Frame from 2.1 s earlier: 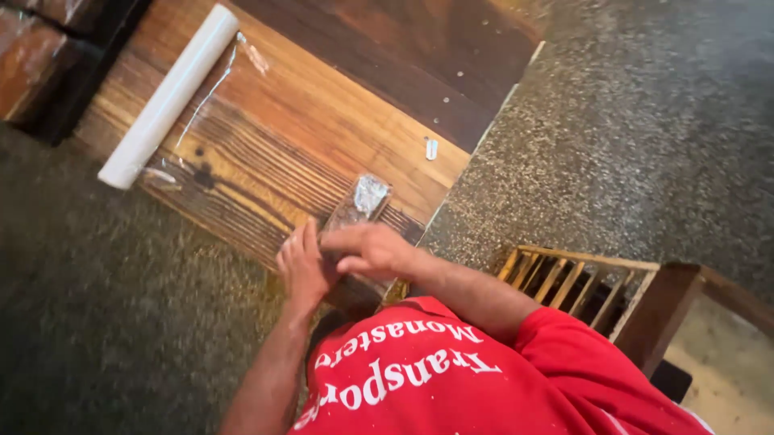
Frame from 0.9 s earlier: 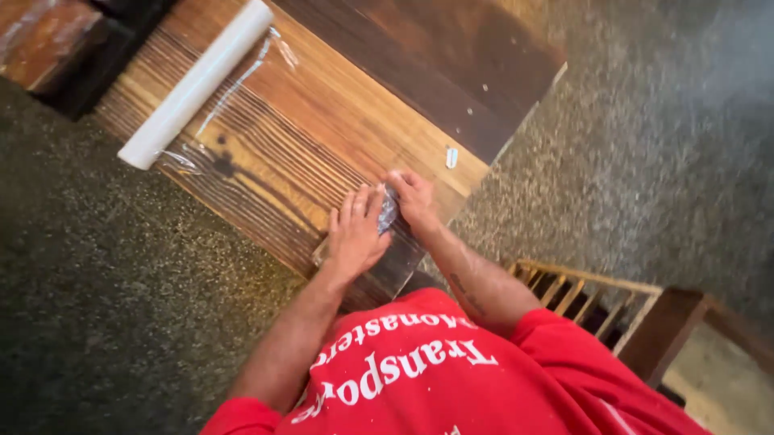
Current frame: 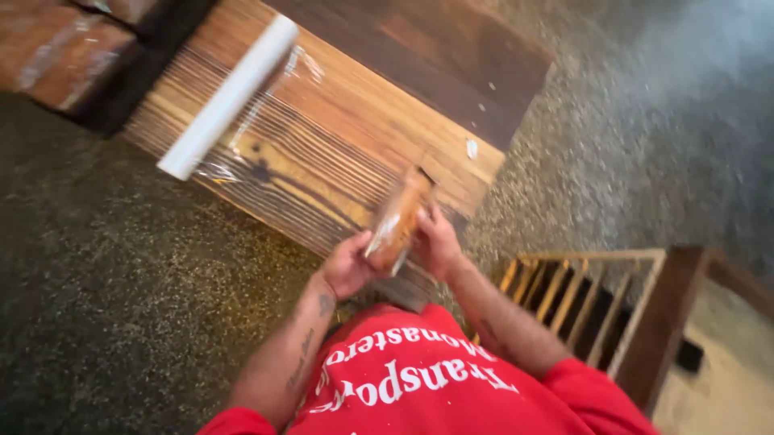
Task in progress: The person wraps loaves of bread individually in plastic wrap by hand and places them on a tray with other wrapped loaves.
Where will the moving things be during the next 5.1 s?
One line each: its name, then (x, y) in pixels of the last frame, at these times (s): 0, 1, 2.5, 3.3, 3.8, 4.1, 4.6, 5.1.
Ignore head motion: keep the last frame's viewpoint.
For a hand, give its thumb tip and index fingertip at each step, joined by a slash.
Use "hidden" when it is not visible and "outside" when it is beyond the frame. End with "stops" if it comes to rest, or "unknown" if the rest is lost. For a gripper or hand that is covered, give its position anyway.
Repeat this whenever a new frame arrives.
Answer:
white roll of plastic wrap: (229, 98) (229, 98) (229, 98) (229, 98) (211, 68) (268, 101) (368, 150) (294, 112)
left hand: (374, 230)/(390, 234) outside (236, 196)/(236, 202) (207, 192)/(204, 195) (249, 216)/(256, 220) (380, 290)/(375, 294) (414, 234)/(418, 228) (302, 133)/(321, 77)

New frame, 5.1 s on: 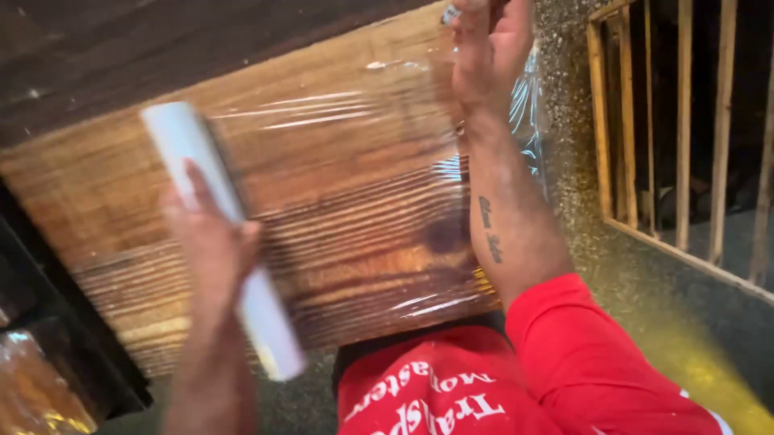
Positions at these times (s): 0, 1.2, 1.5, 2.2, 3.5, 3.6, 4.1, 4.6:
loaf of bread in a paper mold: hidden hidden hidden outside outside outside (399, 210) (420, 160)
white roll of plastic wrap: (224, 239) (145, 247) stops
left hand: (258, 221)/(189, 155) (554, 341)/(568, 296) (365, 407)/(357, 368) outside outside outside/(87, 424) (270, 347)/(281, 306) (333, 276)/(349, 233)
right hand: outside (546, 10)/outside (353, 222)/(364, 194) (144, 240)/(142, 187) outside/(79, 422) outside (372, 230)/(451, 212) (452, 197)/(497, 182)

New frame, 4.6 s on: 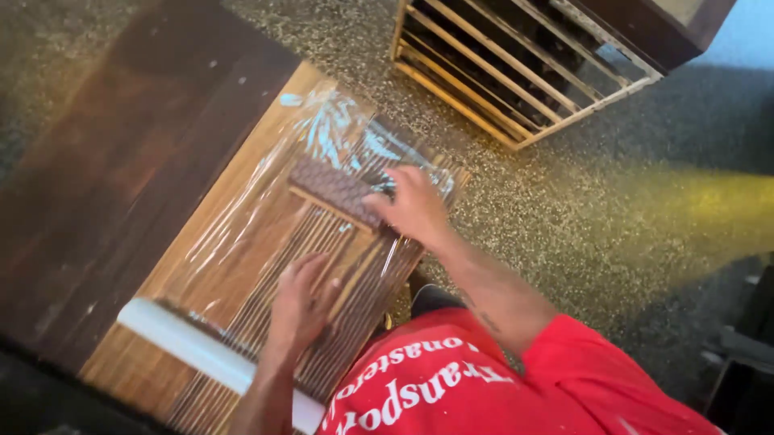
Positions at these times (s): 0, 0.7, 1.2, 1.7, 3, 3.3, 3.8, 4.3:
small razor blade: (290, 99) (290, 99) (290, 99) (290, 99) (290, 99) (290, 99) (160, 27) hidden
left hand: (339, 282)/(331, 254) (432, 138)/(438, 133) (355, 136)/(363, 135) (272, 146)/(270, 145) (224, 294)/(212, 283) (230, 281)/(227, 267) (209, 238)/(167, 224) (199, 227)/(155, 207)
right hand: (375, 201)/(391, 175) (440, 185)/(447, 183) (455, 196)/(461, 193) (421, 242)/(434, 244) (313, 120)/(309, 115) (293, 117)/(294, 111) (169, 32)/outside (145, 102)/(159, 95)

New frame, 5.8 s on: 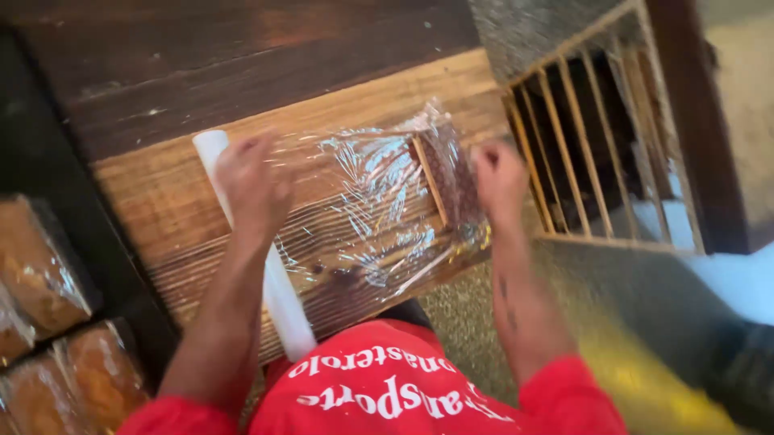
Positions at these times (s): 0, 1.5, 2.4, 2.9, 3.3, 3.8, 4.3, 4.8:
loaf of bread in a paper mold: (446, 176) (446, 176) (446, 176) (453, 176) (456, 165) (454, 169) (477, 184) (444, 162)
left hand: (295, 165)/(273, 136) (399, 177)/(353, 154) (490, 254)/(489, 255) (478, 188)/(432, 195) (487, 190)/(448, 171) (490, 199)/(450, 177) (477, 202)/(456, 171) (483, 189)/(451, 162)
right hand: (468, 153)/(478, 155) (345, 136)/(349, 127) (440, 93)/(434, 87) (478, 170)/(437, 131) (450, 112)/(449, 121) (442, 124)/(443, 127) (509, 182)/(489, 160) (452, 120)/(445, 132)

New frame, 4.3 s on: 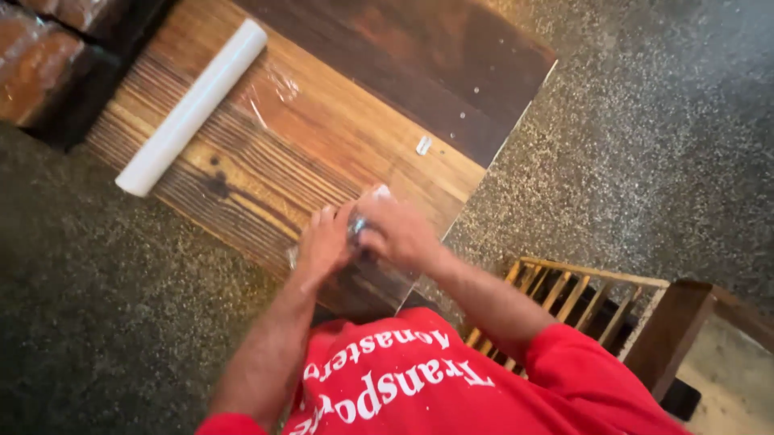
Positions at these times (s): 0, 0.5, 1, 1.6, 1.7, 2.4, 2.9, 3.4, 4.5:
loaf of bread in a paper mold: (358, 227) (358, 189) (375, 209) (324, 247) (326, 261) (297, 256) (184, 155) outside hidden
left hand: (346, 240)/(359, 204) (360, 236)/(354, 187) (375, 247)/(368, 195) (346, 279)/(301, 235) (337, 297)/(299, 251) (311, 270)/(311, 239) (111, 143)/(150, 125) (3, 32)/(31, 7) (135, 225)/(156, 229)
right hand: (360, 235)/(364, 204) (398, 174)/(393, 182) (411, 162)/(404, 170) (334, 230)/(333, 223) (333, 227)/(331, 221) (273, 260)/(286, 245) (194, 155)/(227, 130) outside (194, 226)/(206, 223)

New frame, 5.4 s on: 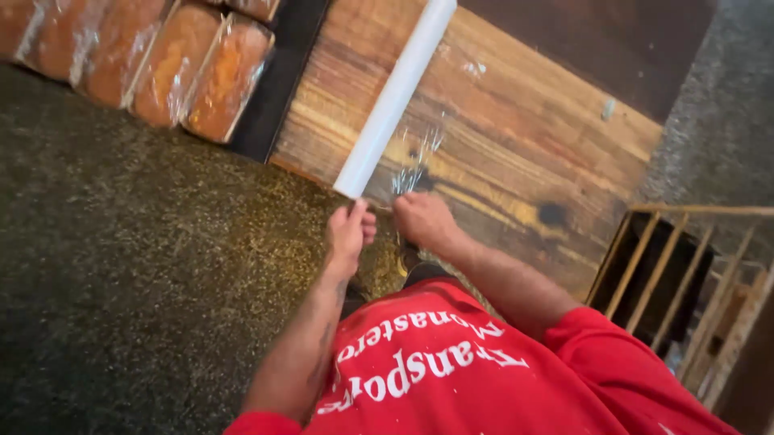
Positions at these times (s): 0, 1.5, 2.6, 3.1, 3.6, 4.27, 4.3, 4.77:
white roll of plastic wrap: (398, 93) (431, 113) (553, 160) (439, 90) (396, 81) stops
small razor blade: (607, 109) (607, 109) (607, 109) (607, 109) (607, 109) (607, 109) (607, 109) (608, 83)
left hand: (363, 208)/(368, 214) (424, 219)/(434, 230) (568, 206)/(588, 171) (445, 107)/(445, 43) (492, 182)/(505, 156) (590, 306)/(607, 282) (590, 305)/(605, 279) (343, 305)/(328, 287)
right hand: (395, 216)/(404, 216) outside (694, 110)/(699, 115) (662, 95)/(649, 104) (670, 102)/(655, 114) (659, 136)/(682, 126) (673, 134)/(689, 124) (607, 84)/(616, 92)

